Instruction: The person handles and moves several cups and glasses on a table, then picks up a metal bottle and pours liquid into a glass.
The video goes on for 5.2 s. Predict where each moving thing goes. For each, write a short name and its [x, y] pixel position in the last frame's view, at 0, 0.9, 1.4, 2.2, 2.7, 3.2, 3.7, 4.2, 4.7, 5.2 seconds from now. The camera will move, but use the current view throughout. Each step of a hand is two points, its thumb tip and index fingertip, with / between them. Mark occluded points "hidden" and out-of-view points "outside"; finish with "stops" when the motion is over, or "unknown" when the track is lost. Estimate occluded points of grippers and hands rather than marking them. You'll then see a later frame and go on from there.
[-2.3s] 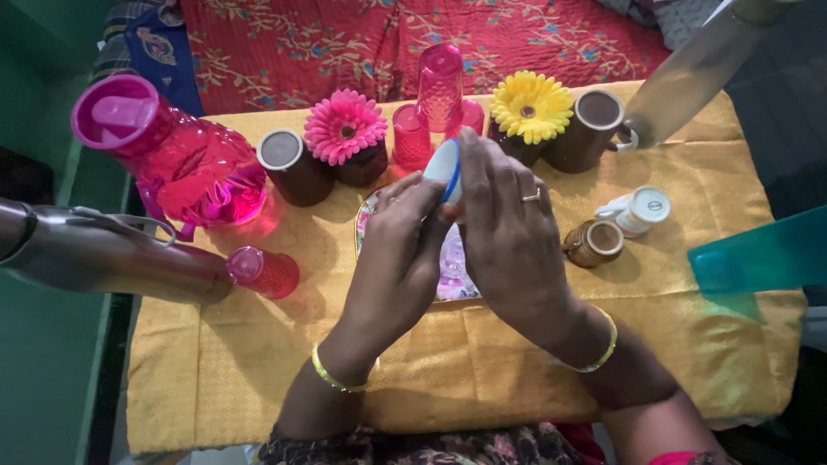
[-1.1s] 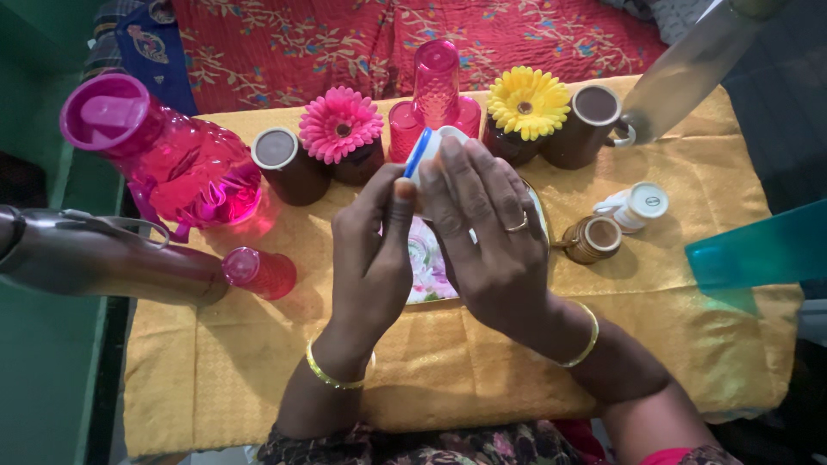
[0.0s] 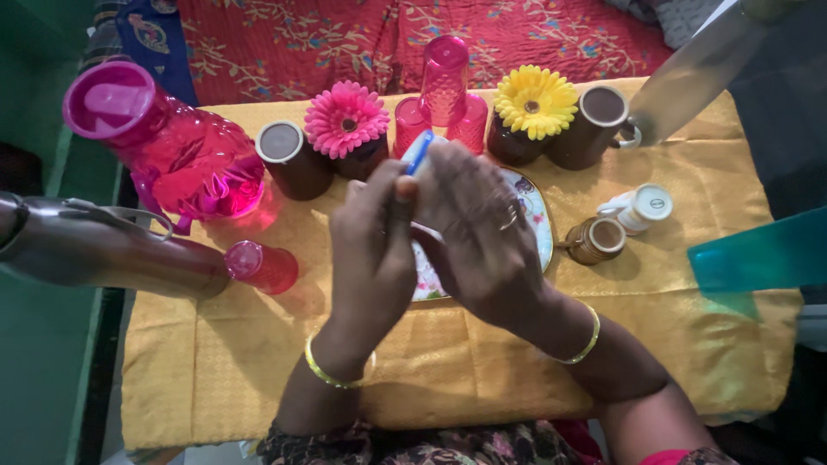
white cup with blue rim and orange stripe: [432, 165] [445, 173] [469, 201] [468, 190] [452, 184] [468, 190] [477, 183] [463, 186] [484, 194] [467, 193]
left hand: [410, 182]/[416, 180] [425, 191]/[433, 179] [459, 215]/[463, 205] [449, 216]/[451, 196] [432, 183]/[438, 199] [456, 205]/[452, 188] [444, 193]/[454, 194] [450, 195]/[457, 179] [469, 212]/[473, 194] [463, 204]/[460, 175]
right hand: [416, 223]/[429, 171] [438, 203]/[443, 157] [437, 260]/[439, 130] [478, 256]/[470, 132] [470, 200]/[467, 144] [448, 258]/[464, 131] [461, 206]/[490, 121] [457, 214]/[469, 135] [457, 246]/[477, 128] [449, 234]/[467, 137]

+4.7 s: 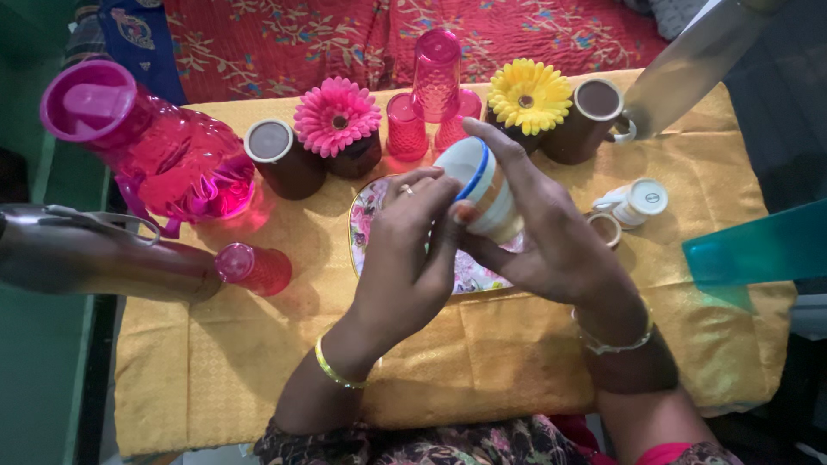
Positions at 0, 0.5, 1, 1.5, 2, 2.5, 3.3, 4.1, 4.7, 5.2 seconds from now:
white cup with blue rim and orange stripe: [479, 189] [463, 188] [475, 192] [469, 193] [479, 196] [468, 181] [463, 191] [459, 206] [446, 213] [453, 199]
left hand: [465, 207]/[469, 188] [458, 199]/[456, 169] [461, 209]/[456, 174] [448, 220]/[458, 188] [470, 213]/[470, 189] [467, 194]/[461, 204] [477, 218]/[468, 180] [483, 222]/[466, 195] [429, 190]/[441, 181] [468, 201]/[441, 141]
right hand: [452, 241]/[472, 121] [445, 229]/[463, 130] [447, 240]/[457, 134] [441, 247]/[459, 128] [445, 232]/[468, 131] [460, 193]/[481, 122] [447, 233]/[471, 141] [448, 223]/[478, 138] [430, 269]/[469, 156] [428, 269]/[483, 143]

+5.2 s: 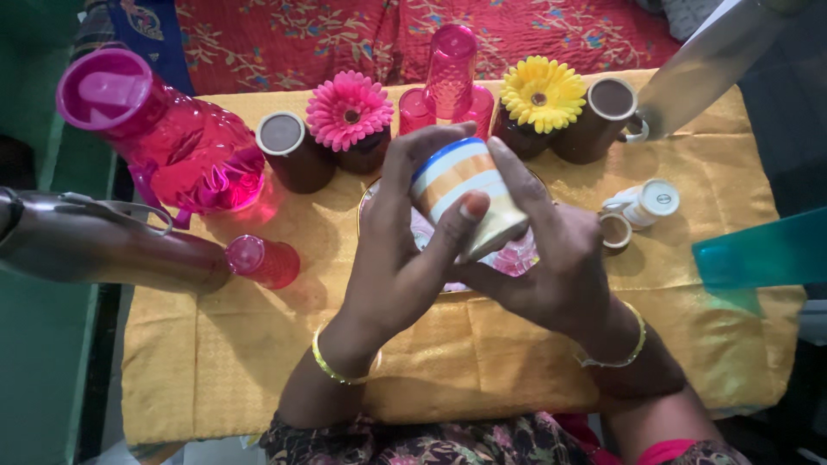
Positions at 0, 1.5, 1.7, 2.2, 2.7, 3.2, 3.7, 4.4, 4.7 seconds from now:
white cup with blue rim and orange stripe: [468, 196] [442, 161] [472, 147] [483, 145] [487, 150] [469, 179] [443, 242] [468, 265] [466, 268]
left hand: [485, 200]/[457, 137] [475, 168]/[414, 124] [445, 152]/[433, 115] [490, 189]/[442, 109] [496, 189]/[448, 114] [482, 216]/[451, 150] [451, 260]/[412, 213] [462, 277]/[450, 230] [459, 277]/[449, 235]
right hand: [439, 267]/[501, 139] [452, 223]/[469, 206] [534, 159]/[512, 186] [564, 143]/[530, 173] [568, 145]/[532, 183] [512, 198]/[499, 212] [470, 254]/[476, 240] [491, 272]/[503, 264] [492, 276]/[502, 266]

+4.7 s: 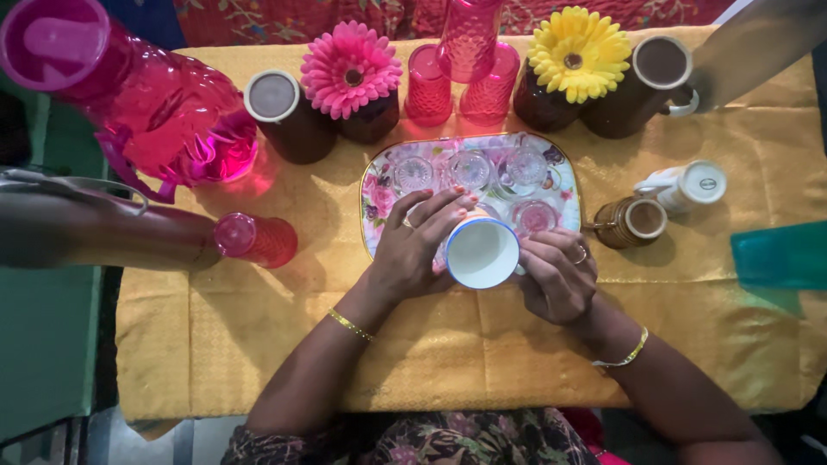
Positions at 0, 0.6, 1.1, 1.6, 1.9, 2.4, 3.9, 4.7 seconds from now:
white cup with blue rim and orange stripe: [481, 251] [500, 229] [513, 262] [500, 233] [496, 232] [496, 232] [492, 236] [499, 255]
left hand: [472, 259]/[464, 214] [495, 281]/[465, 204] [495, 291]/[481, 215] [476, 249]/[477, 185] [465, 242]/[478, 187] [469, 242]/[480, 187] [460, 235]/[476, 192] [495, 265]/[480, 238]
right hand: [509, 260]/[521, 250] [548, 232]/[541, 230] [557, 233]/[530, 232] [553, 246]/[536, 245] [542, 245]/[534, 239] [537, 242]/[529, 239] [536, 244]/[527, 243] [556, 269]/[540, 268]

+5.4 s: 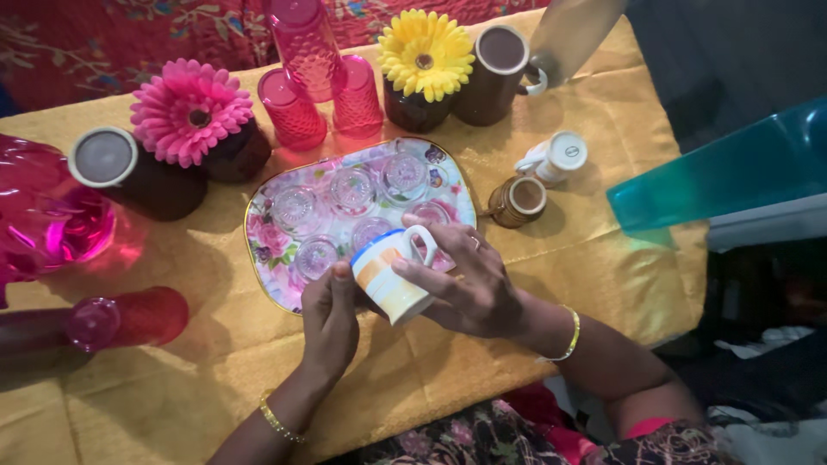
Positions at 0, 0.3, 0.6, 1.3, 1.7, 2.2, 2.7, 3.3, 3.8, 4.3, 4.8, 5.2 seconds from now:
white cup with blue rim and orange stripe: [392, 274] [405, 274] [364, 264] [359, 265] [344, 262] [346, 264] [392, 237] [503, 155] [492, 156] [493, 167] stops
white cup with orange stripe: [558, 156] [558, 156] [558, 156] [558, 156] [557, 157] [551, 175] [551, 186] [551, 186] [551, 186] [551, 186] [551, 186] [573, 196]
small brown ribbed cup: [517, 201] [517, 201] [513, 206] [513, 215] [513, 215] [513, 215] [513, 215] [513, 215] [513, 215] [513, 215] [528, 246] [542, 249]
left hand: [338, 268]/[378, 266] [374, 289]/[383, 253] [321, 272]/[357, 246] [311, 269]/[351, 242] [293, 270]/[343, 244] [296, 271]/[343, 244] [350, 266]/[376, 263] [364, 281]/[367, 243] [362, 275]/[375, 253] [360, 274]/[372, 255] [396, 304]/[403, 295] [448, 349]/[454, 322]
right hand: [398, 303]/[399, 261] [423, 286]/[435, 237] [509, 238]/[514, 178] [508, 206]/[530, 178] [540, 172]/[567, 126] [525, 187]/[570, 162] [408, 295]/[420, 280] [499, 198]/[550, 167] [492, 142]/[523, 138] [482, 158]/[508, 140] [529, 249]/[527, 217] [553, 208]/[573, 174]

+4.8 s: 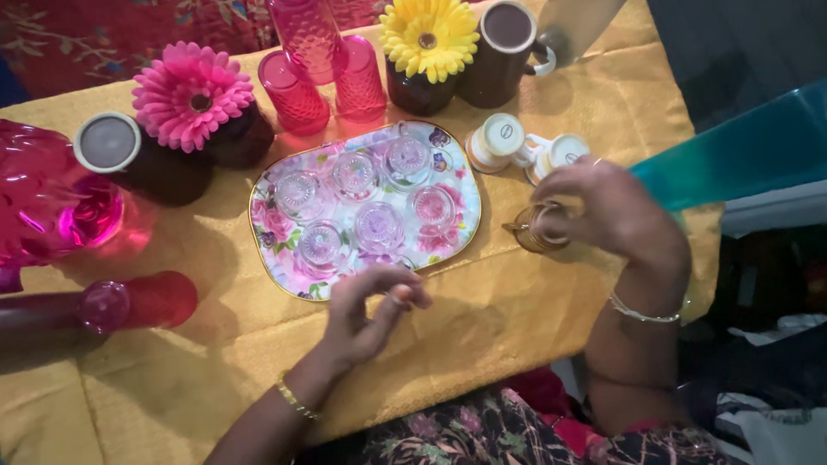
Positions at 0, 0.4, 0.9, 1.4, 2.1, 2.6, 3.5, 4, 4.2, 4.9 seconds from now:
white cup with orange stripe: [560, 159] [584, 171] [525, 205] stops
small brown ribbed cup: [541, 227] [556, 230] [556, 230] [548, 259] [577, 168] [565, 164] [557, 168] [557, 168] [557, 168] [558, 158]
left hand: [407, 289]/[414, 280] [461, 333]/[467, 306] [459, 337]/[469, 302] [462, 335]/[464, 302] stops
right hand: [541, 230]/[540, 198] [566, 187]/[586, 151] [504, 210]/[538, 173] [548, 270]/[557, 206] [581, 166]/[592, 142] [566, 167]/[565, 139] [553, 179]/[575, 123] [524, 208]/[529, 147] [526, 203]/[532, 144] [574, 175]/[549, 133]

